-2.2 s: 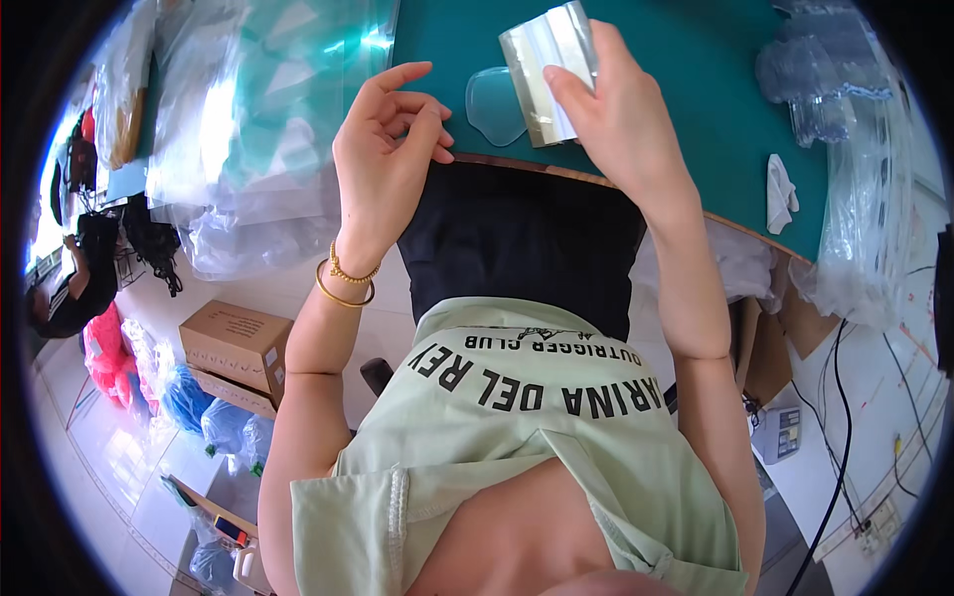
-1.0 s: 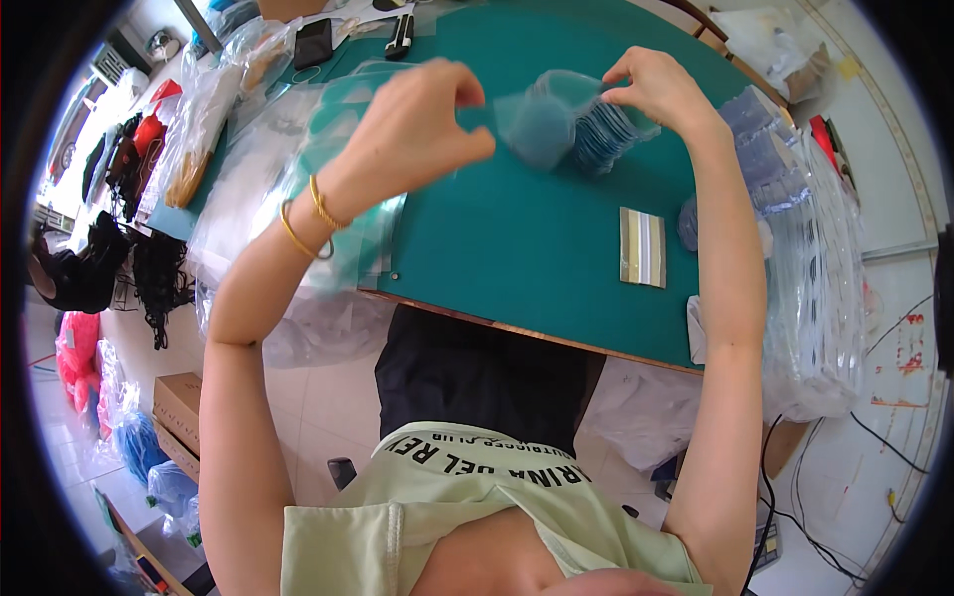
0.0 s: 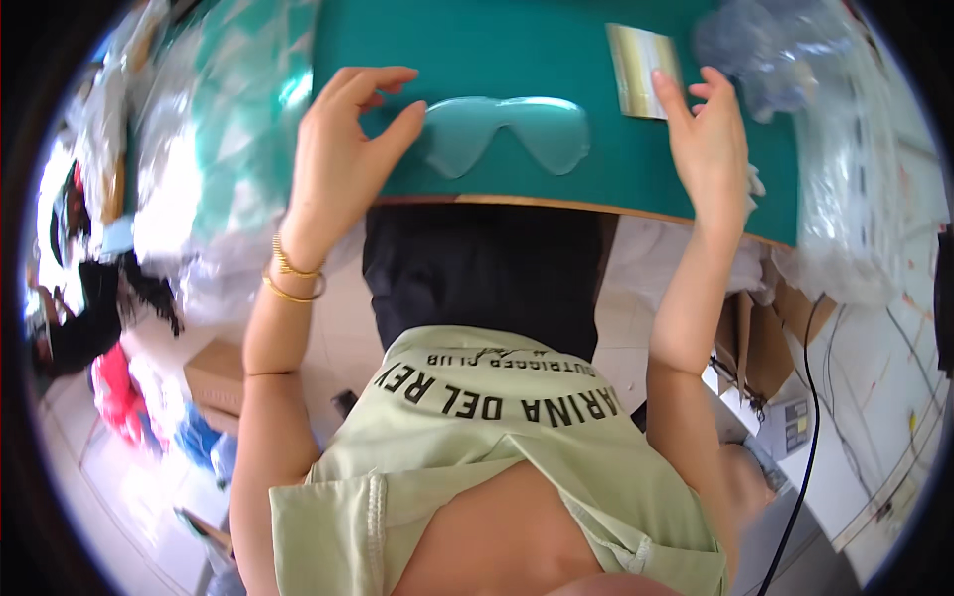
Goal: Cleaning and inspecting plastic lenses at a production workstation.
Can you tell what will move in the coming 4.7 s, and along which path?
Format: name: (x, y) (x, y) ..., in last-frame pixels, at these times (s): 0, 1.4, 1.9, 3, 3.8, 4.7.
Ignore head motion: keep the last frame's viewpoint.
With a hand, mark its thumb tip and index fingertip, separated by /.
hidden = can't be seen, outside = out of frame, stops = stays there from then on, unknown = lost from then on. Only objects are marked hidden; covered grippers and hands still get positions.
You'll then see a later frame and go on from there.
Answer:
striped rectangular scraper card: (644, 72) (616, 57) (630, 47) stops
black and white utility knife: outside outside outside (430, 170) (518, 255) (506, 250)
left hand: (417, 108)/(413, 74) (399, 174)/(404, 158) (227, 3)/(226, 1) (509, 269)/(474, 197) (455, 171)/(458, 131) (450, 165)/(461, 146)
right hand: (655, 81)/(713, 76) (616, 47)/(628, 43) (656, 81)/(699, 50) (515, 150)/(502, 111) (531, 231)/(532, 184) (513, 227)/(515, 181)

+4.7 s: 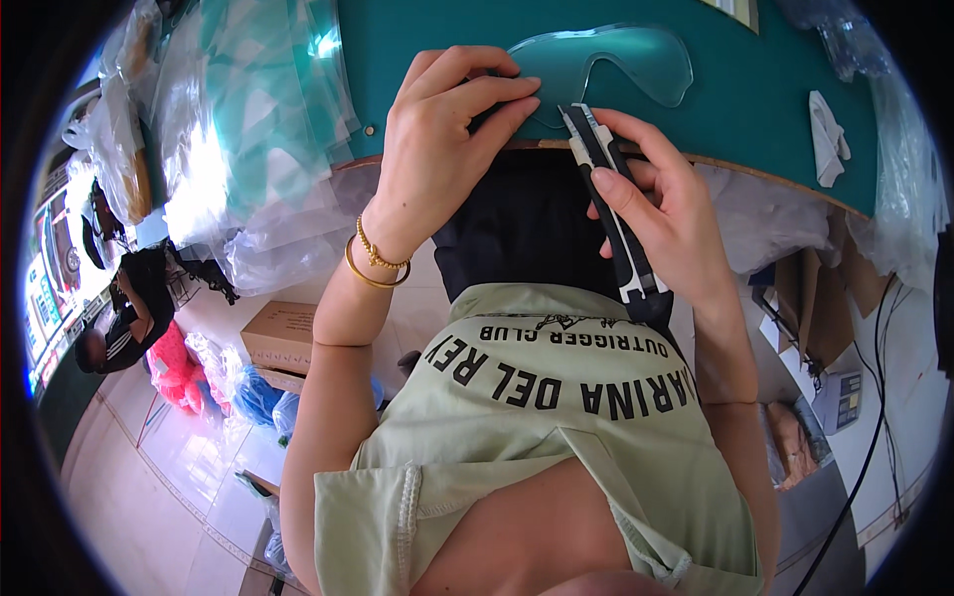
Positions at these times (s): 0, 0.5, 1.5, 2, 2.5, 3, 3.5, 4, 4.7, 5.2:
clear goggle lens: (599, 58) (600, 56) (597, 47) (577, 58) (570, 57) (554, 82) (548, 77) (543, 83) (546, 81) (549, 88)
left hand: (519, 105)/(531, 83) (522, 102)/(531, 81) (542, 113)/(536, 92) (559, 116)/(549, 105) (556, 110)/(542, 99) (528, 77)/(516, 70) (430, 100)/(420, 101) (498, 81)/(485, 63) (490, 91)/(481, 72) (535, 71)/(512, 72)
right hand: (600, 177)/(596, 122) (610, 182)/(602, 125) (621, 175)/(612, 110) unknown

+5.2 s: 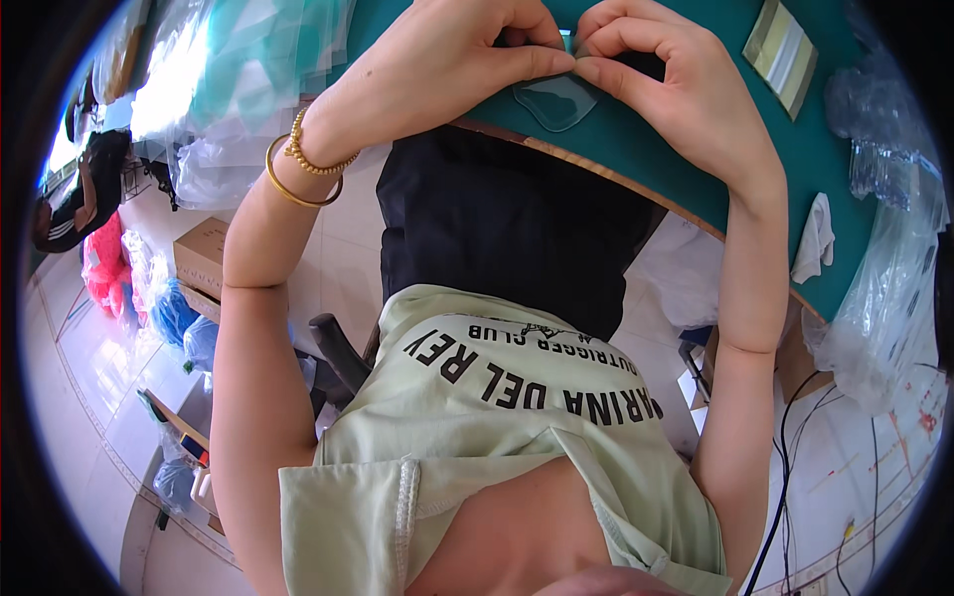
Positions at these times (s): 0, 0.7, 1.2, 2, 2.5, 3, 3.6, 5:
striped rectangular scraper card: (780, 57) (780, 57) (780, 57) (780, 57) (780, 57) (786, 49) (598, 25) (577, 21)
clear goggle lens: (566, 86) (563, 81) (560, 77) (621, 74) (611, 72) (619, 73) (587, 92) (569, 94)
left hand: (557, 65)/(532, 58) (469, 43)/(473, 30) (530, 71)/(530, 60) (533, 96)/(537, 80) (530, 89)/(535, 77) (533, 103)/(539, 90) (528, 106)/(540, 89) (490, 153)/(480, 139)

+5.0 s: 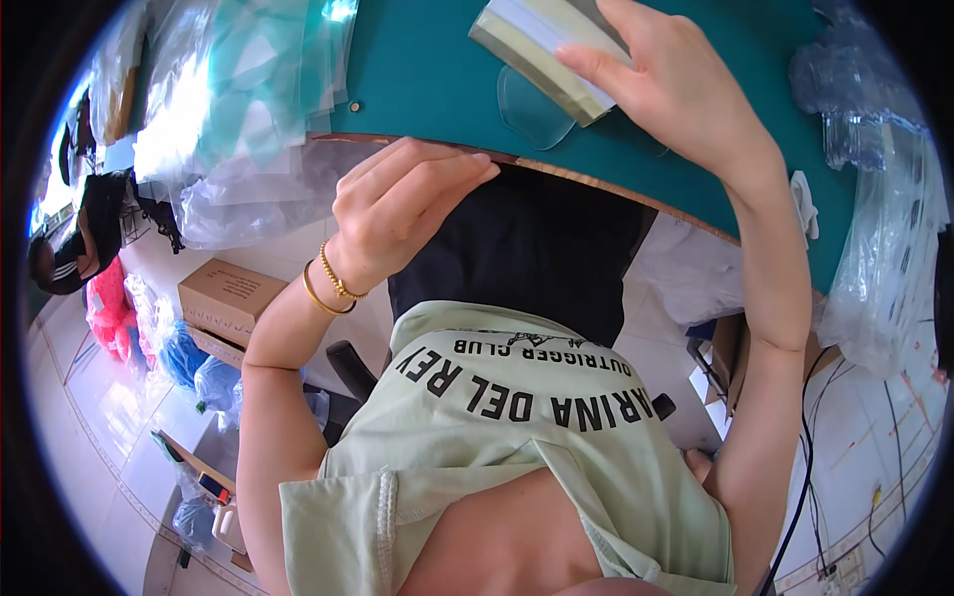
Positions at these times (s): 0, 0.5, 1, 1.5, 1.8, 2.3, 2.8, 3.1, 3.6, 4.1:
striped rectangular scraper card: (549, 48) (748, 66) (737, 61) stops
small white cloth: (805, 204) (805, 204) (805, 204) (805, 204) (737, 161) (491, 88) (525, 50) (474, 74) (676, 150) (797, 216)
clear goggle lens: (549, 115) (617, 91) outside hidden hidden hidden hidden hidden hidden hidden
clear goggle lens: hidden hidden (866, 107) (663, 76) (589, 76) (573, 68) (524, 90) (606, 78) (569, 71) (565, 76)
left hand: (484, 176)/(474, 164) (577, 113)/(560, 60) outside unknown
right hand: (569, 49)/(617, 49) (749, 69)/(748, 82) (881, 126)/(885, 105) (698, 96)/(707, 66) (785, 150)/(791, 130) (529, 109)/(536, 87) (530, 65)/(550, 61) (495, 79)/(513, 77) (690, 136)/(701, 148) (722, 64)/(722, 41)

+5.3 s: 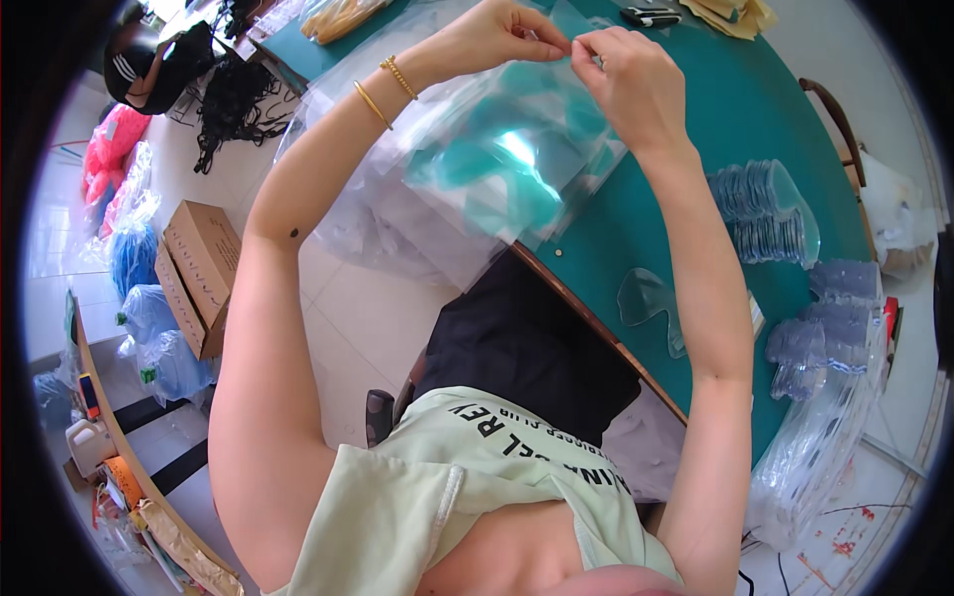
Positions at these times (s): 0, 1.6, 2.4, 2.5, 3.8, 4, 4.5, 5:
striped rectangular scraper card: (756, 314) (756, 314) (756, 314) (756, 314) (756, 314) (756, 314) (744, 329) (708, 326)
teal lens-shaped film: (572, 54) (671, 404) (664, 312) (663, 312) (663, 309) stops
left hand: (553, 54)/(553, 52) (629, 392)/(617, 368) (629, 288)/(633, 263) (627, 288)/(632, 262) (622, 287)/(631, 258) stops
right hand: (579, 46)/(587, 38) (725, 436)/(712, 397) (708, 340)/(699, 347) (707, 341)/(698, 348) (703, 338)/(694, 349) (701, 339)/(693, 350) (738, 335)/(759, 346) (702, 325)/(721, 323)

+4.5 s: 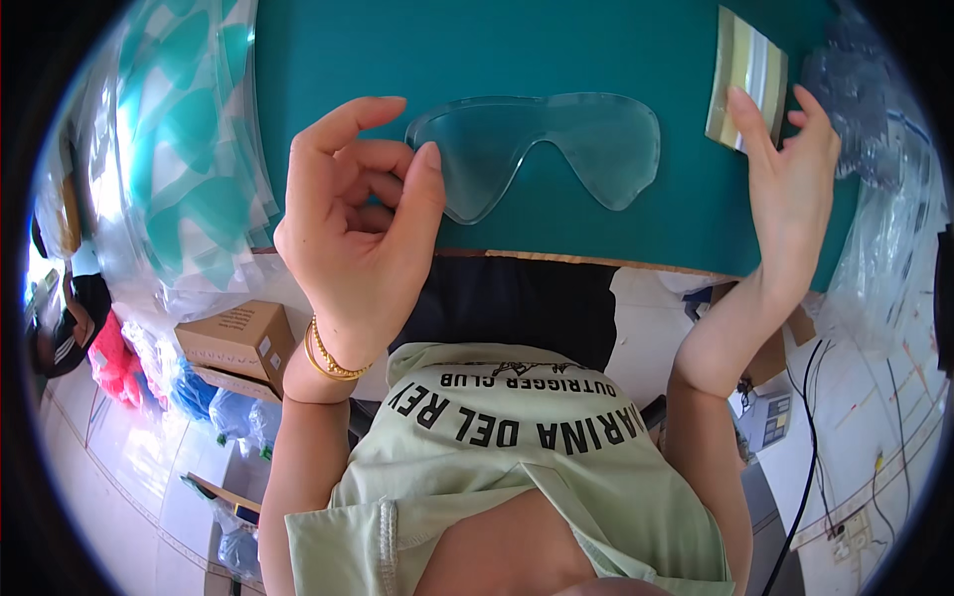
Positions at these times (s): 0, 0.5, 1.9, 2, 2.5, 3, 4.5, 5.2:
striped rectangular scraper card: (748, 82) (653, 127) (526, 110) (517, 109) (470, 128) (480, 141) (743, 53) (743, 53)
small white cloth: (796, 235) (796, 235) (796, 235) (796, 235) (796, 235) (796, 235) (796, 235) (452, 143)
clear goggle lens: (537, 134) (517, 137) (444, 164) (441, 162) (626, 125) (626, 125) hidden hidden
clear goggle lens: hidden hidden hidden hidden hidden hidden (529, 138) (447, 159)
teal lens-shaped film: (540, 137) (518, 138) hidden hidden hidden hidden hidden hidden
left hand: (427, 156)/(387, 108) (432, 148)/(394, 102) (434, 162)/(365, 90) (430, 164)/(370, 94) (380, 184)/(336, 117) (325, 146)/(328, 106) (475, 122)/(472, 17) (445, 206)/(412, 108)
right hand: (743, 94)/(789, 100) (642, 128)/(692, 94) (528, 94)/(567, 45) (547, 78)/(581, 37) (473, 150)/(522, 101) (497, 146)/(543, 99) (681, 127)/(701, 91) (489, 137)/(487, 130)

